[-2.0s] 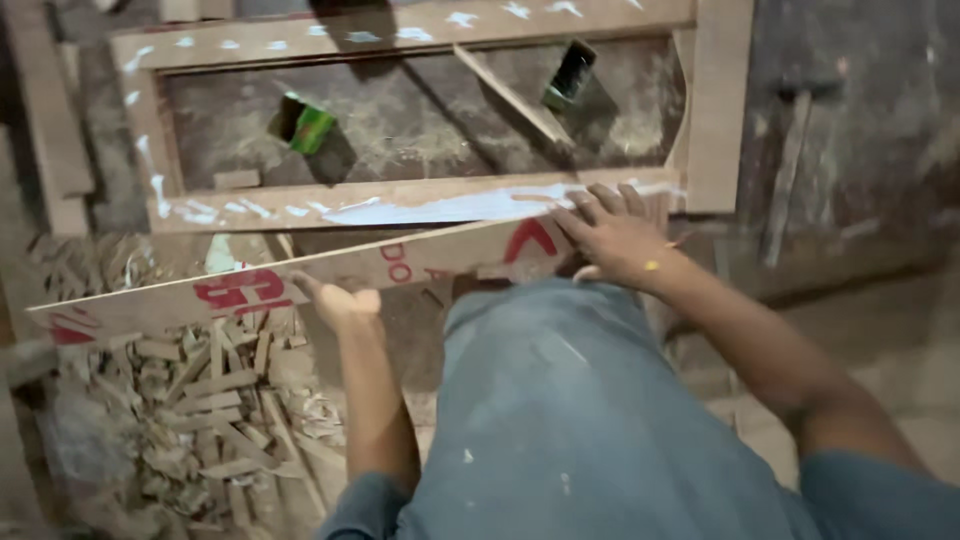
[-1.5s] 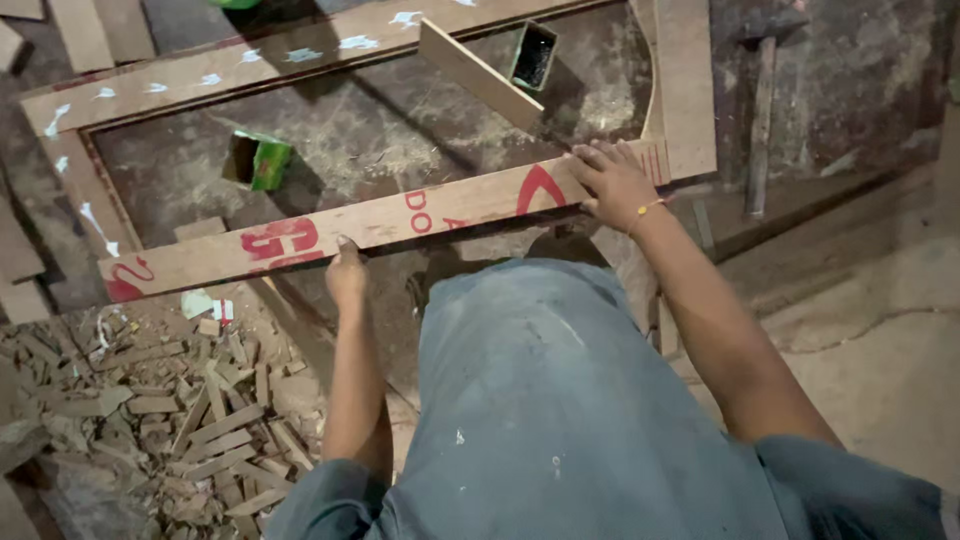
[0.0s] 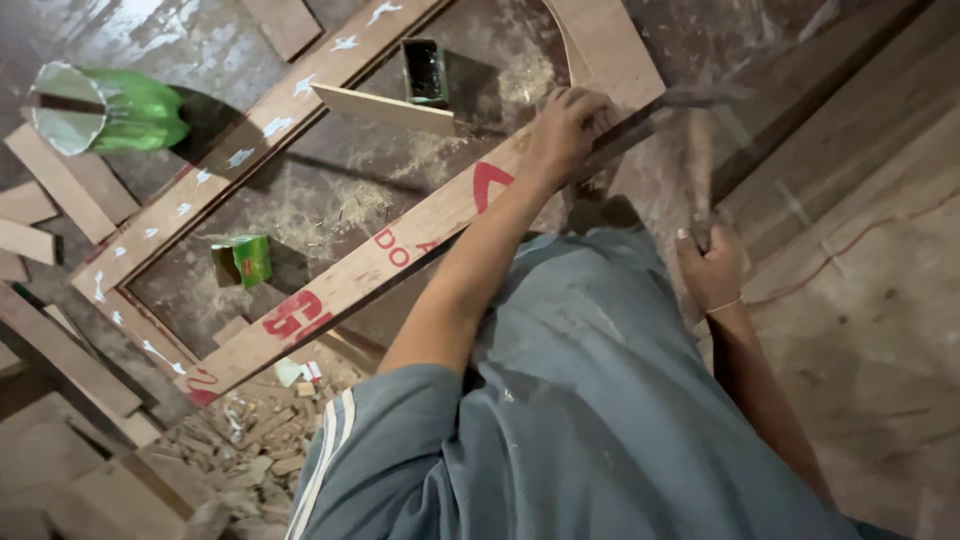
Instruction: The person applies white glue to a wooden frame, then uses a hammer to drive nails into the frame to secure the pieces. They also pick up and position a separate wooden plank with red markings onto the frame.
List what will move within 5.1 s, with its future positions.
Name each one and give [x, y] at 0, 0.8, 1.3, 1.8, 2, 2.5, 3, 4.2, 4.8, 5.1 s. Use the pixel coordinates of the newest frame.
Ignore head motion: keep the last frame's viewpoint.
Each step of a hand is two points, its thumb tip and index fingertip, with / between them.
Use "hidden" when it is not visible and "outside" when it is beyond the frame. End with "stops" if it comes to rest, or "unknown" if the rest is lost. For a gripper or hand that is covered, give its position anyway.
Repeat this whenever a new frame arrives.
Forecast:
hammer with wooden handle: [699, 162] [682, 158] [679, 178] [662, 147] [815, 299] [664, 169] [663, 168] [686, 176] [692, 182] [686, 174]
short plywood piece with black lettering: [384, 110] [384, 110] [384, 110] [384, 110] [384, 110] [396, 109] [381, 163] [380, 148] stops
left hand: [594, 122]/[604, 104] [602, 128]/[595, 91] [584, 142]/[577, 103] [582, 141]/[570, 103] [581, 150]/[568, 101] [442, 133]/[372, 82] [396, 131]/[400, 114] [444, 71]/[438, 74] [503, 63]/[487, 61] [477, 63]/[460, 62]
right hand: [681, 229]/[694, 248] [671, 234]/[687, 223] [661, 230]/[678, 227] [669, 223]/[682, 220] [686, 231]/[699, 227] [654, 236]/[669, 246] [653, 234]/[671, 240] [666, 230]/[664, 244] [657, 221]/[643, 235] [645, 208]/[630, 216]

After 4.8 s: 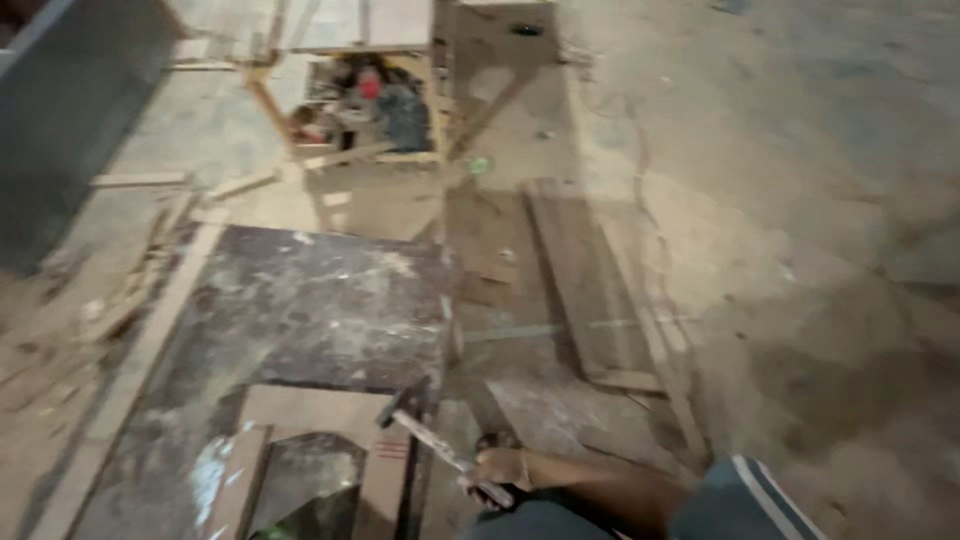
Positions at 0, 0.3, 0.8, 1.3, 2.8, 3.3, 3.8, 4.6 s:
hammer with wooden handle: [438, 445] [428, 447] [426, 447] [418, 442] [456, 384] [436, 403] [419, 418] outside
left hand: [286, 503]/[278, 511] [267, 521]/[258, 531] [282, 507]/[273, 515] [432, 491]/[433, 482] [359, 456]/[331, 441] [357, 457]/[329, 447] [351, 452]/[321, 443] outside
right hand: [459, 478]/[467, 493] [443, 481]/[443, 494] [437, 479]/[435, 494] [438, 472]/[432, 484] [442, 444]/[466, 443] [446, 455]/[454, 451] [453, 449]/[470, 446] outside

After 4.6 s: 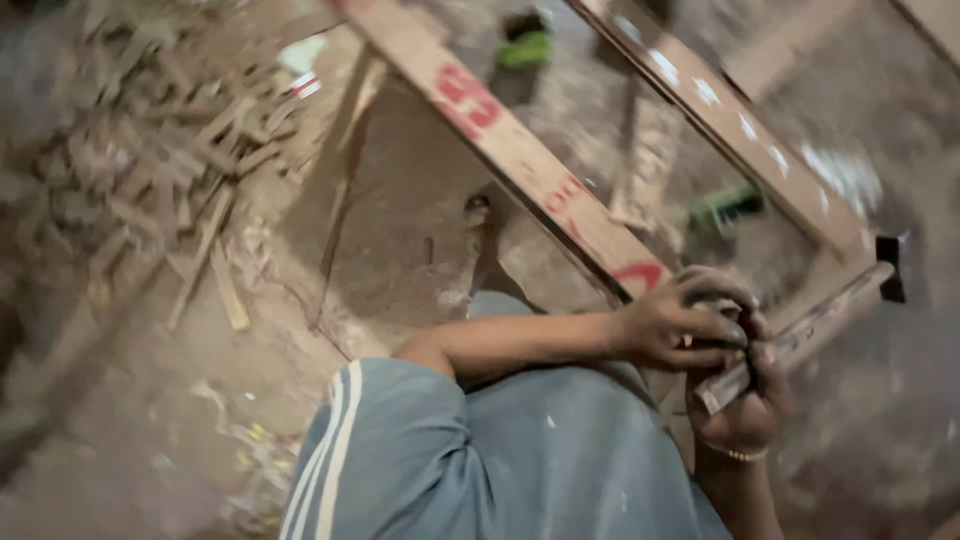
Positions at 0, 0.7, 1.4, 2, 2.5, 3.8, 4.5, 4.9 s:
hammer with wooden handle: [818, 327] [436, 27] outside outside outside outside outside outside
bunch of small dark nails: [727, 318] outside outside [324, 9] [319, 9] [384, 45] [289, 13] outside
left hand: [725, 358]/[741, 339] outside outside outside/[320, 3] outside/[317, 1] [368, 29]/[385, 18] [277, 3]/[282, 1] outside
right hand: [764, 351]/[747, 319] [449, 93]/[474, 111] [374, 7]/[403, 14] [418, 45]/[421, 55] [386, 12]/[407, 32] [314, 36]/[310, 27] [439, 62]/[446, 74] [428, 60]/[439, 71]

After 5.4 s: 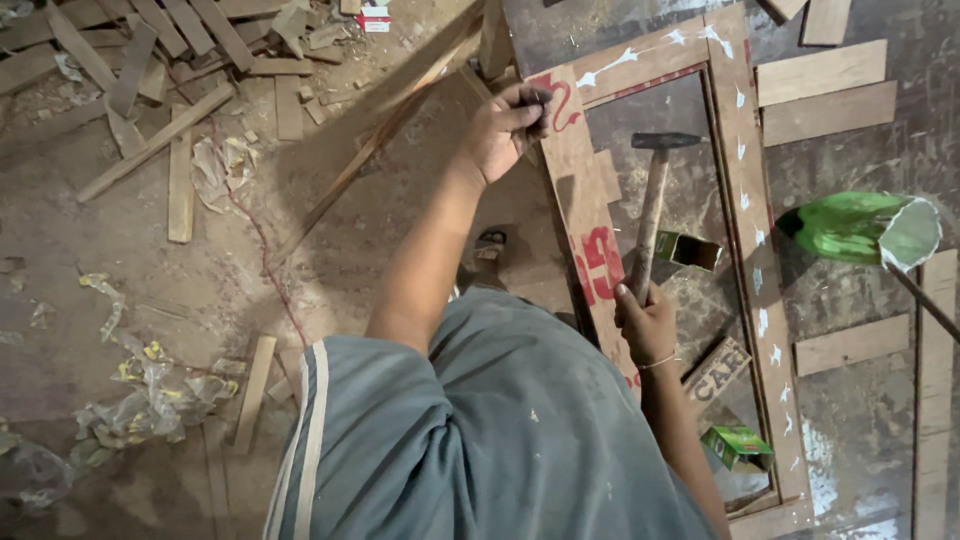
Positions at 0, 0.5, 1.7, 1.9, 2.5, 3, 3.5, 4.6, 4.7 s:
hammer with wooden handle: [653, 210] [625, 188] [616, 130] [689, 126] [628, 133] [668, 169] [626, 252] [611, 241] [609, 237]
bunch of small dark nails: [534, 108] [542, 83] [574, 74] [546, 69] [488, 164] [515, 158] [541, 169] [558, 184] [559, 182]
left hand: [537, 107]/[545, 96] [562, 86]/[563, 84] [569, 78]/[578, 40] [556, 85]/[553, 52] [490, 147]/[489, 144] [515, 146]/[513, 143] [539, 162]/[543, 154] [570, 188]/[564, 178] [570, 188]/[565, 182]
right hand: [619, 286]/[619, 293] [620, 264]/[631, 256] [628, 209]/[630, 170] [650, 213]/[677, 184] [626, 220]/[628, 196] [633, 251]/[651, 232] [616, 313]/[617, 325] [613, 302]/[625, 306] [612, 300]/[623, 304]

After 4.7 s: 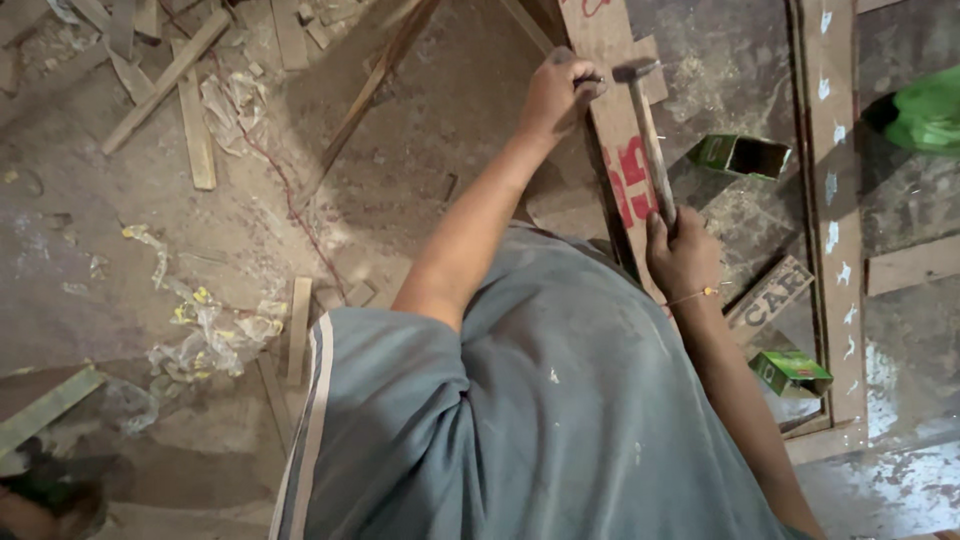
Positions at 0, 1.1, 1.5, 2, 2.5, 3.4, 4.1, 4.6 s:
hammer with wooden handle: [650, 143] [661, 130] [653, 166] [676, 241] [718, 249] [807, 396] [667, 246] [651, 249]
bunch of small dark nails: [588, 79] [532, 108] [546, 105] [625, 172] [603, 153] hidden hidden hidden
left hand: [602, 86]/[595, 79] [532, 94]/[532, 95] [554, 97]/[562, 92] [626, 175]/[633, 167] [626, 165]/[615, 148] [623, 142]/[617, 150] [632, 137]/[621, 146] [625, 147]/[620, 149]
right hand: [652, 217]/[665, 221] [664, 212]/[676, 225] [655, 236]/[666, 233] [677, 294]/[686, 311] [703, 306]/[702, 311] [718, 331]/[717, 337] [656, 299]/[671, 311] [643, 314]/[655, 321]

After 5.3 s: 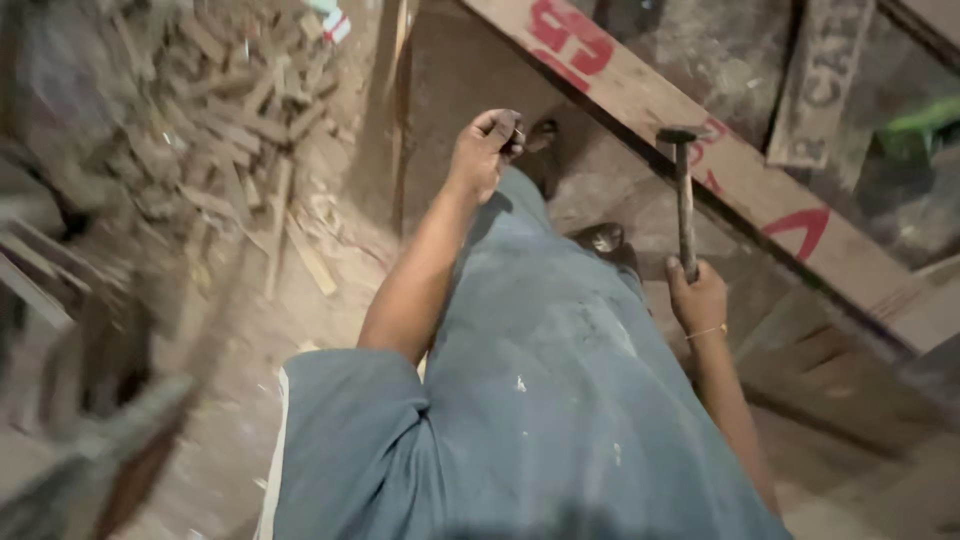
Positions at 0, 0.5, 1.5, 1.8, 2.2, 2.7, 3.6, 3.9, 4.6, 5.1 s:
hammer with wooden handle: [686, 202] [677, 234] [678, 388] [709, 253] [645, 220] [678, 281] [707, 261] [734, 335] stops
bunch of small dark nails: [510, 138] [601, 94] [630, 76] [626, 71] [626, 67] [601, 162] [726, 191] [724, 166] [765, 199] [799, 226]
left hand: [508, 118]/[516, 118] [610, 88]/[617, 88] [626, 88]/[641, 79] [628, 67]/[642, 56] [639, 63]/[633, 74] [615, 155]/[623, 154] [724, 193]/[733, 187] [724, 171]/[732, 166] [741, 138]/[734, 140] [802, 235]/[812, 229]
right hand: [670, 261]/[683, 280] [627, 279]/[626, 287] [627, 274]/[636, 284] [619, 253]/[631, 270] [605, 265]/[611, 285] [624, 313]/[617, 329] [651, 302]/[653, 320] [673, 339]/[672, 351] [646, 306]/[657, 319] [677, 359]/[662, 375]

